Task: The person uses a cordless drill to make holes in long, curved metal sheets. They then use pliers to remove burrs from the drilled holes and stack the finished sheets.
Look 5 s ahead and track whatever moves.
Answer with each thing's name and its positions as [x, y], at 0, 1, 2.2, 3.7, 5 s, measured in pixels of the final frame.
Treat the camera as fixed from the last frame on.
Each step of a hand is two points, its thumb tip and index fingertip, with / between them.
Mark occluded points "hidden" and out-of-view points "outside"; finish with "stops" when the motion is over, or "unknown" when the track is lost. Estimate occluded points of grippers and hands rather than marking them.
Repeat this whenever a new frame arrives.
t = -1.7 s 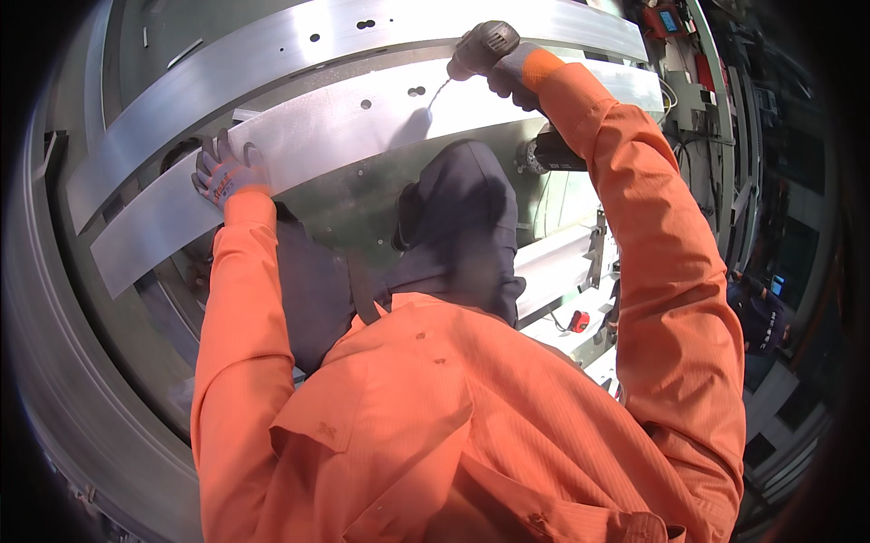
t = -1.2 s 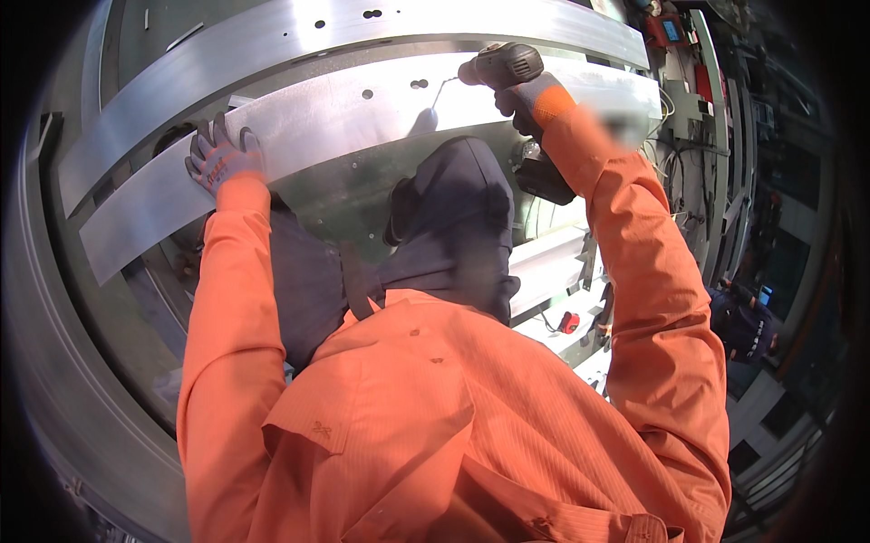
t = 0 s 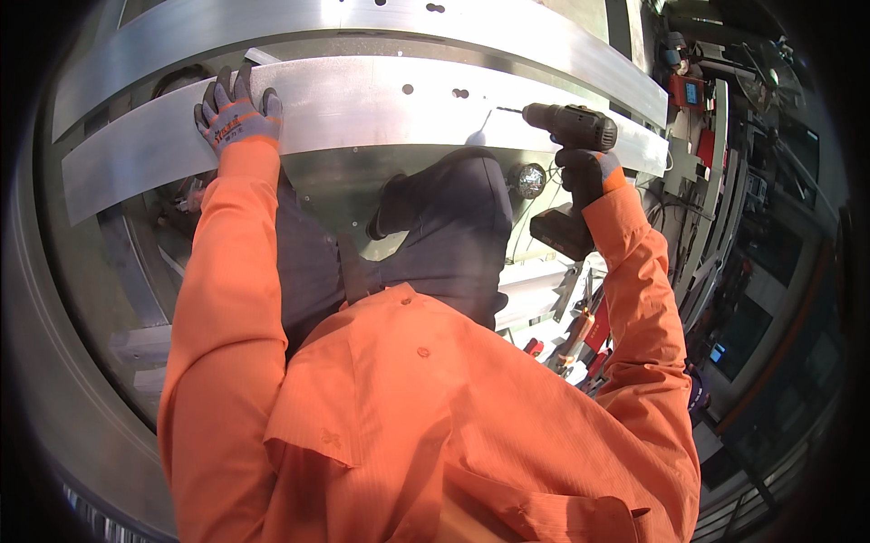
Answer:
black cordless drill: [574, 132] [562, 120] [548, 317] [503, 268] [443, 274]
right hand: [567, 151]/[560, 139] [546, 144]/[542, 126] [537, 341]/[536, 333] [481, 308]/[495, 282] [390, 249]/[421, 221]

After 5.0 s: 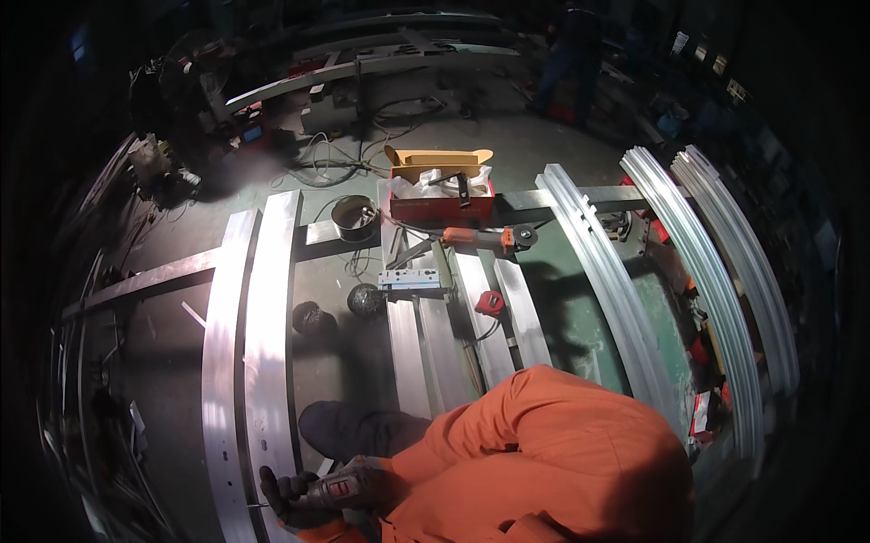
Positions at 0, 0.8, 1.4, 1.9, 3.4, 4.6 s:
black cordless drill: [340, 489] [343, 485] [344, 484] [340, 481] [343, 497] [321, 510]
left hand: [265, 488]/[256, 465] [255, 500]/[273, 481] [255, 499]/[271, 478] [256, 487]/[263, 461] [292, 496]/[289, 470] [238, 514]/[237, 476]
right hand: [351, 499]/[326, 485] [357, 511]/[332, 492] [350, 503]/[334, 484] [350, 500]/[328, 488] [336, 507]/[322, 498] [331, 511]/[306, 503]

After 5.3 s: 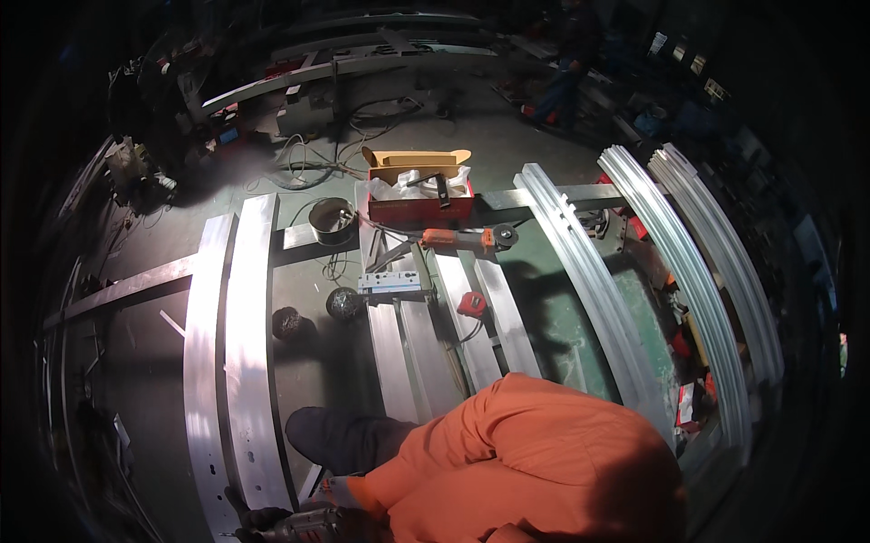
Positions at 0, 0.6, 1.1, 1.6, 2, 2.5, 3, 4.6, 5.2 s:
black cordless drill: [310, 525] [307, 530] [307, 491] [392, 403] [420, 394] [424, 408] [420, 399] [419, 366] [249, 474]
left hand: [235, 532]/[235, 496] [245, 534]/[236, 504] [241, 536]/[251, 508] outside outside [329, 540]/[305, 538] [323, 534]/[307, 532] outside/[292, 534] outside
right hand: [324, 521]/[315, 516] [319, 504]/[313, 500] [343, 485]/[305, 468] [413, 417]/[414, 387] [437, 410]/[445, 382] [446, 418]/[449, 401] [439, 409]/[442, 396] [429, 380]/[406, 365] [266, 483]/[252, 477]

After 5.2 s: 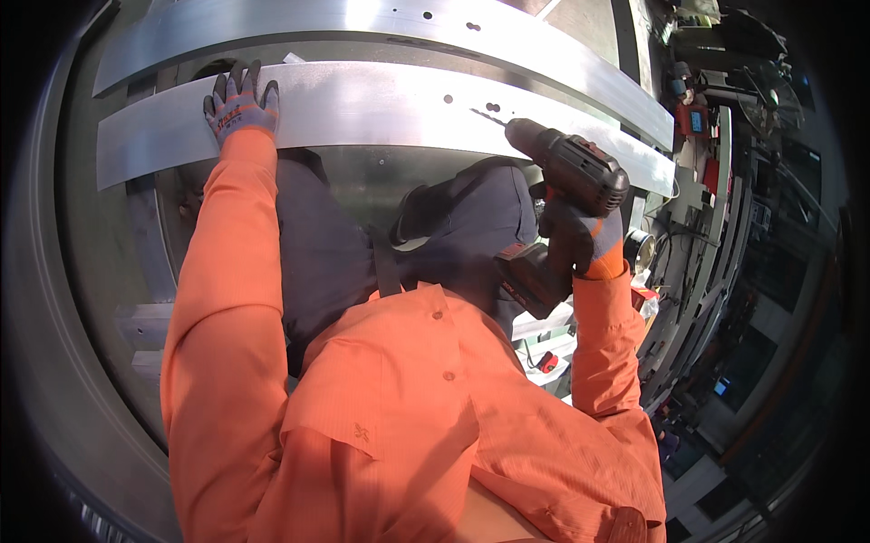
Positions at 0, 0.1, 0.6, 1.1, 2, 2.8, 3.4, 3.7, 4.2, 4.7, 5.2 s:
black cordless drill: [568, 179] [539, 149] [506, 117] [504, 117] [503, 104] [481, 136] [471, 154] [492, 125] [485, 126] [482, 65] [493, 122]
right hand: [553, 202]/[550, 168] [524, 168]/[519, 145] [486, 137]/[487, 122] [486, 135]/[486, 117] [506, 124]/[492, 106] [474, 163]/[478, 139] [480, 183]/[490, 147] [491, 144]/[486, 128] [496, 144]/[500, 117] [498, 86]/[468, 72] [489, 144]/[495, 121]

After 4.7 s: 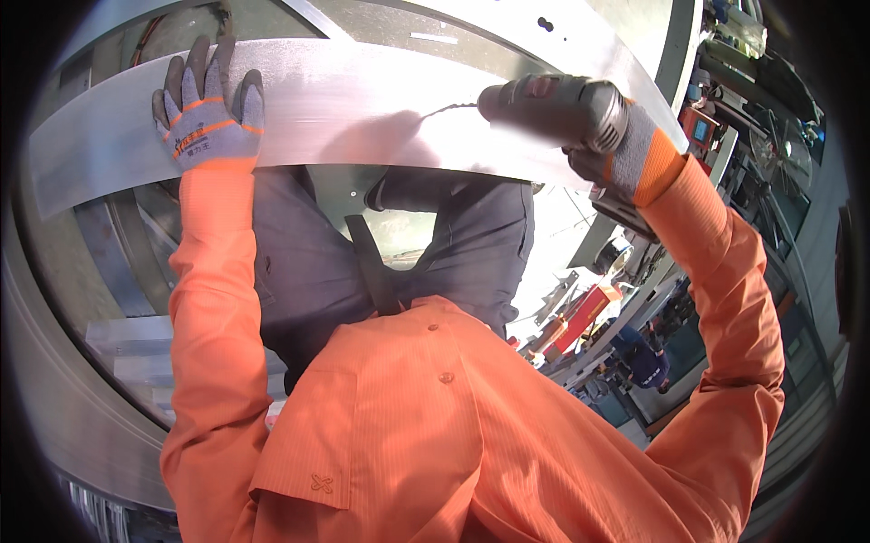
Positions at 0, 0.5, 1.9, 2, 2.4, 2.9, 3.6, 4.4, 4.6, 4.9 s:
black cordless drill: [560, 114] [544, 181] [531, 187] [533, 185] [549, 146] [558, 82] [546, 118] [541, 132] [547, 123] [521, 120]
right hand: [572, 152]/[538, 112] [536, 214]/[544, 174] [533, 217]/[530, 179] [526, 218]/[522, 178] [549, 176]/[542, 152] [524, 103]/[499, 92] [536, 114]/[483, 104] [559, 168]/[554, 160] [541, 154]/[535, 145] [518, 143]/[511, 132]

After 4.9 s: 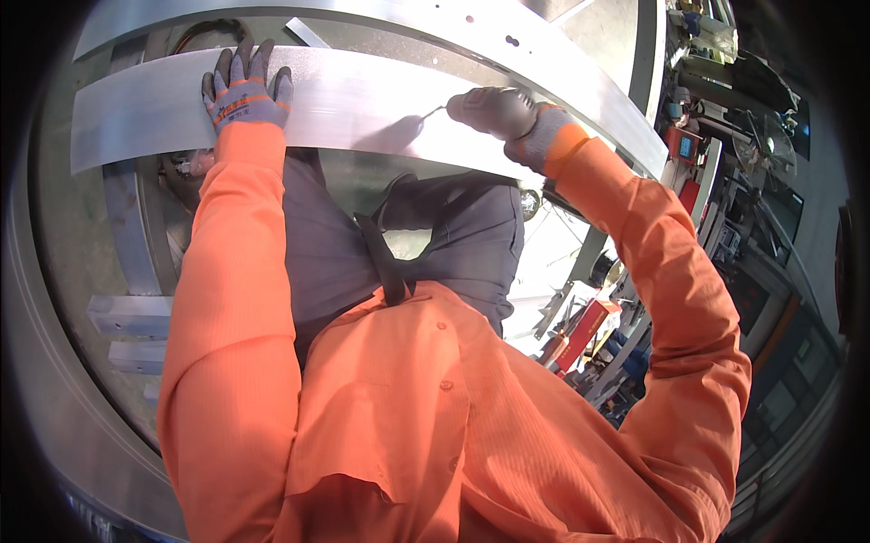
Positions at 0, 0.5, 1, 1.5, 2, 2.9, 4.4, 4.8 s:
black cordless drill: [498, 114] [519, 122] [527, 109] [563, 163] [571, 321] [555, 317] [535, 331] [535, 329]
long curved aluminium bar with holes: [419, 110] [419, 110] [419, 110] [419, 110] [419, 110] [447, 76] [499, 45] [482, 108]
left hand: [283, 73]/[268, 40] [283, 72]/[273, 40] [282, 73]/[272, 39] [286, 70]/[273, 37] [288, 75]/[264, 49] [359, 70]/[363, 88] [468, 79]/[462, 17] [462, 111]/[442, 70]
right hand: [497, 132]/[491, 127] [487, 123]/[482, 118] [497, 123]/[492, 122] [547, 183]/[547, 157] [557, 324]/[561, 311] [548, 317]/[551, 306] [522, 333]/[530, 322] [522, 331]/[528, 320]

